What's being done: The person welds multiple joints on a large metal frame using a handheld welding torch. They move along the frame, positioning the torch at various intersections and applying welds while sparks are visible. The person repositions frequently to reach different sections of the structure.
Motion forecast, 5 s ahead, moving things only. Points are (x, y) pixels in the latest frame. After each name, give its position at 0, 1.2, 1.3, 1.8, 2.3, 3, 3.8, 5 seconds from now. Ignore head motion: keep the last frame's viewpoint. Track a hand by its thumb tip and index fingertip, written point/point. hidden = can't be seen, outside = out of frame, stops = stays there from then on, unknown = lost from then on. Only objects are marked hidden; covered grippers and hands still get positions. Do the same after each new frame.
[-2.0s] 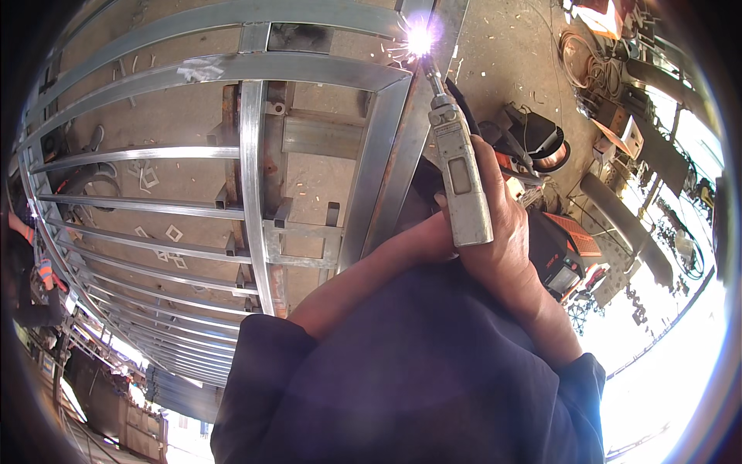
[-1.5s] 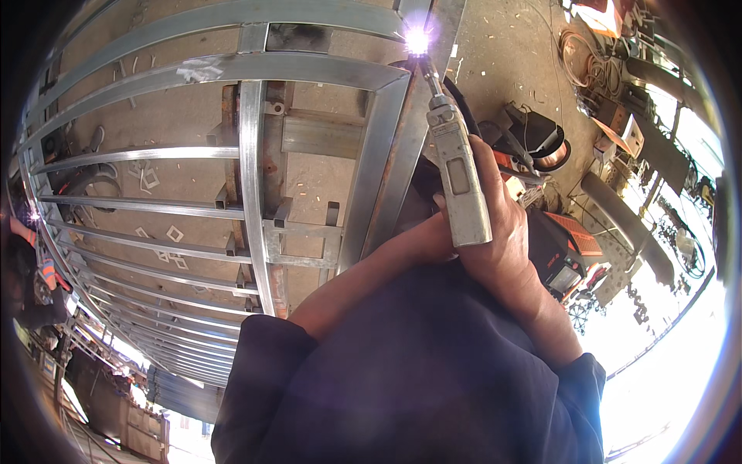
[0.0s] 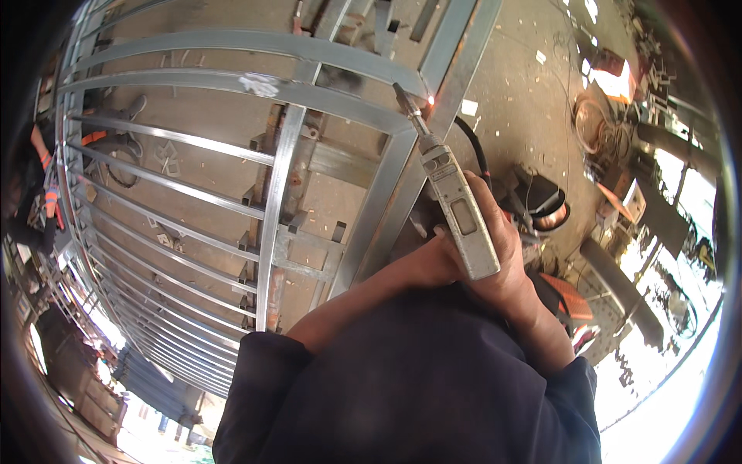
silver handheld welding torch: (457, 206) hidden hidden hidden outside outside outside outside
left hand: (484, 268)/(494, 239) outside/(278, 4) outside/(269, 7) (295, 5)/(295, 17) outside/(298, 17) outside/(295, 16) outside/(293, 22) outside

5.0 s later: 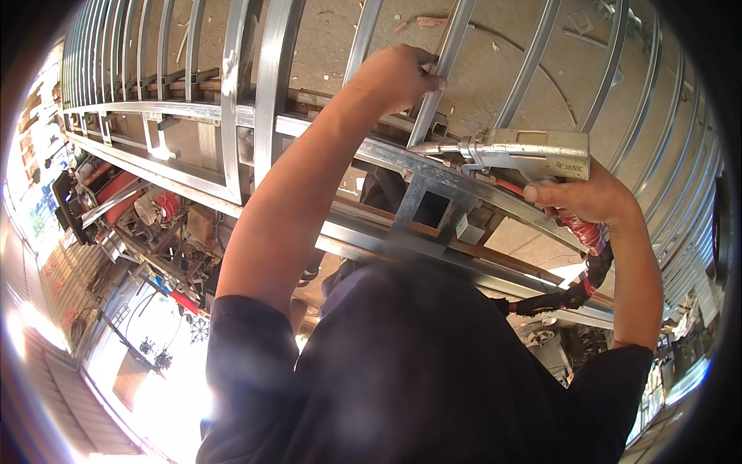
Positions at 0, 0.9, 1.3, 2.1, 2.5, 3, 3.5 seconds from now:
left hand: (440, 88)/(428, 64) (440, 87)/(428, 68) (439, 88)/(427, 68) (439, 83)/(426, 65) (439, 86)/(426, 67) (440, 86)/(427, 63) (382, 46)/(367, 31)
right hand: (524, 194)/(522, 165) (524, 195)/(520, 165) (529, 200)/(522, 168) (537, 198)/(537, 169) (523, 199)/(526, 172) (523, 199)/(523, 164) (580, 227)/(578, 201)

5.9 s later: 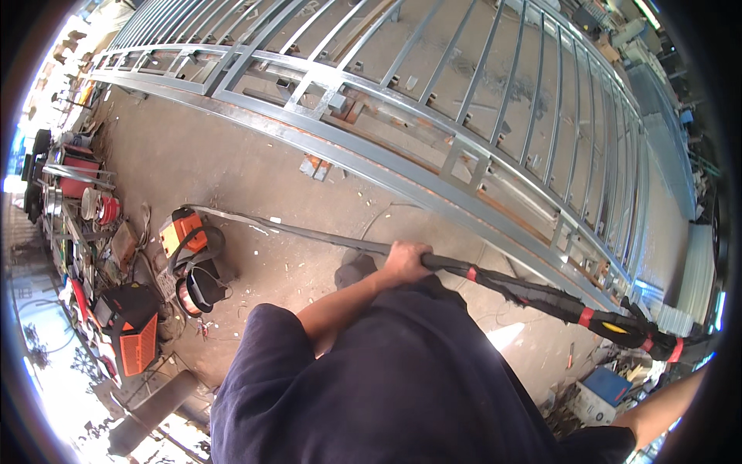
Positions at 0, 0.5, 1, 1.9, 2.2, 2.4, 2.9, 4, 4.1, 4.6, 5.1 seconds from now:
silver handheld welding torch: hidden hidden hidden (408, 39) (406, 47) (403, 51) (403, 55) (406, 58) (407, 59) (439, 67) (443, 79)
black torch cable with red tape: (499, 282) (581, 338) (592, 294) (476, 78) (460, 67) (456, 67) (458, 71) (460, 75) (462, 77) (485, 87) (499, 102)
orange and black wire feeder: (185, 238) (247, 260) (255, 277) (204, 253) stops
left hand: (434, 270)/(427, 259) (527, 331)/(527, 314) (477, 285)/(474, 262) (350, 47)/(348, 47) (364, 61)/(360, 64) (364, 59)/(360, 63) (364, 60)/(360, 62) (364, 61)/(361, 63) (364, 60)/(361, 63) (374, 49)/(370, 45) (394, 75)/(393, 72)

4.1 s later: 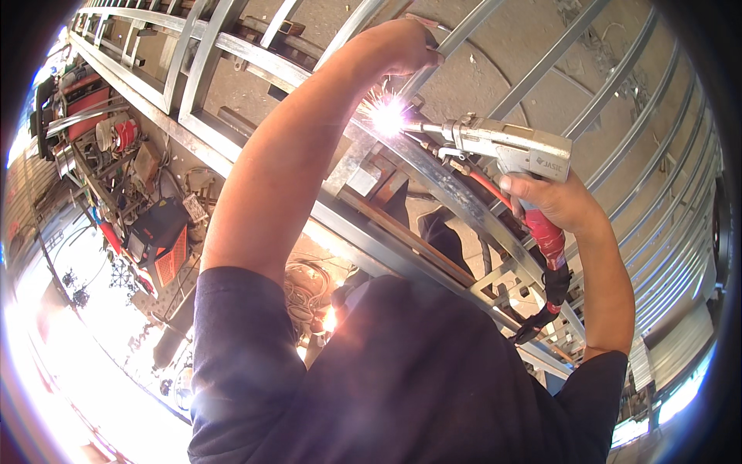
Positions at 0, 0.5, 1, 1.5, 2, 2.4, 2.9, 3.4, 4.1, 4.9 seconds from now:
silver handheld welding torch: (516, 147) (556, 191) (550, 201) (550, 201) (552, 203) (555, 209) (572, 244) (570, 241) (572, 246) (581, 271)
black torch cable with red tape: (541, 321) (556, 335) (558, 338) (557, 341) (558, 340) (558, 341) (568, 351) (570, 350) (569, 352) (575, 357)
left hand: (439, 63)/(434, 53) (465, 52)/(458, 30) (483, 118)/(486, 97) (484, 117)/(488, 95) (481, 116)/(486, 94) (483, 117)/(486, 95) (528, 165)/(531, 138) (523, 164)/(529, 134) (524, 163)/(531, 136) (556, 206)/(557, 186)
right hand: (501, 184)/(500, 165) (544, 225)/(539, 197) (540, 232)/(535, 205) (538, 233)/(533, 207) (540, 235)/(535, 201) (543, 241)/(539, 211) (565, 272)/(562, 243) (560, 269)/(556, 238) (562, 273)/(558, 245) (575, 296)/(572, 270)

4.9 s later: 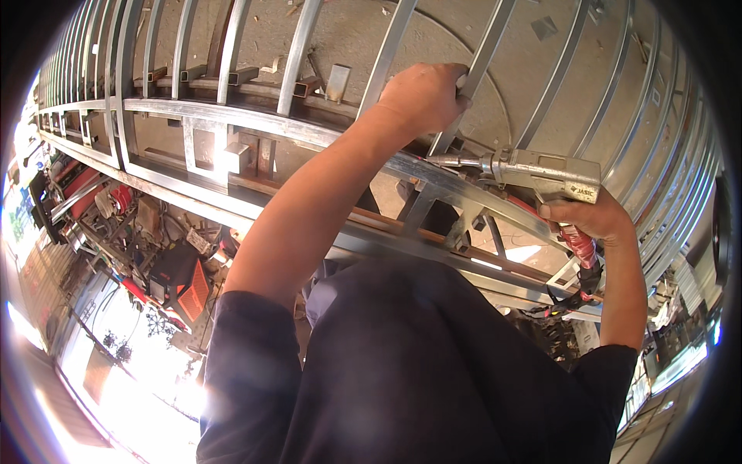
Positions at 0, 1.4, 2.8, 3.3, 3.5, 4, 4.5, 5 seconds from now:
silver handheld welding torch: (545, 175) (547, 174) (545, 182) (543, 183) (543, 183) (545, 184) (546, 186) (587, 209)
black torch cable with red tape: (573, 303) (578, 303) (570, 297) (568, 296) (568, 298) (568, 299) (568, 299) (586, 313)
left hand: (464, 100)/(462, 79) (461, 104)/(460, 75) (360, 232)/(360, 213) (360, 228)/(357, 208) (360, 229)/(356, 209) (361, 227)/(359, 208) (361, 228)/(359, 210) (411, 211)/(417, 192)
right hand: (545, 212)/(535, 180) (544, 211)/(537, 184) (543, 221)/(535, 197) (540, 221)/(532, 198) (541, 223)/(532, 197) (543, 221)/(533, 196) (546, 224)/(536, 198) (584, 246)/(578, 223)

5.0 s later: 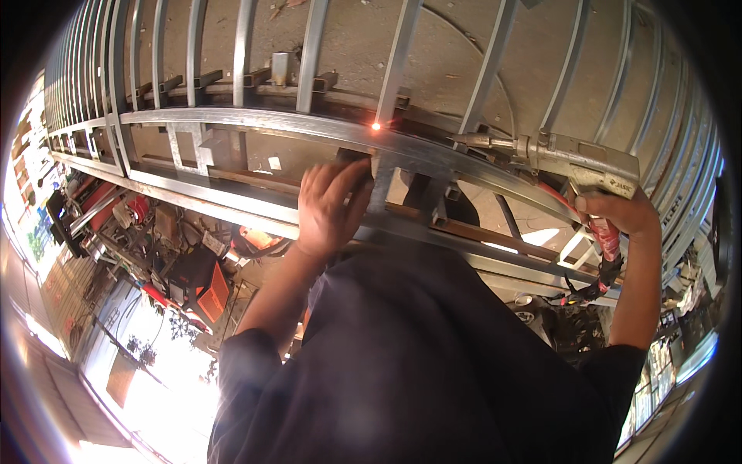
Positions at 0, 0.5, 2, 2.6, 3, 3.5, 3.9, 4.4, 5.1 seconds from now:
silver handheld welding torch: (580, 161) (569, 157) (583, 164) (604, 186) (604, 186) (605, 186) (608, 188) (610, 196) (578, 300)
black torch cable with red tape: (591, 291) (602, 292) (610, 290) (622, 297) (624, 295) (624, 294) (625, 294) (620, 301) (518, 396)
left hand: (367, 183)/(367, 162) (481, 72)/(474, 43) (480, 73)/(472, 42) (538, 107)/(538, 55) (537, 107)/(533, 51) unknown
right hand: (581, 207)/(573, 180) (568, 195)/(558, 169) (583, 204)/(573, 173) (604, 220)/(597, 198) (604, 221)/(595, 197) (605, 220)/(597, 198) (607, 221)/(600, 200) (610, 228)/(602, 201) (550, 351)/(563, 303)

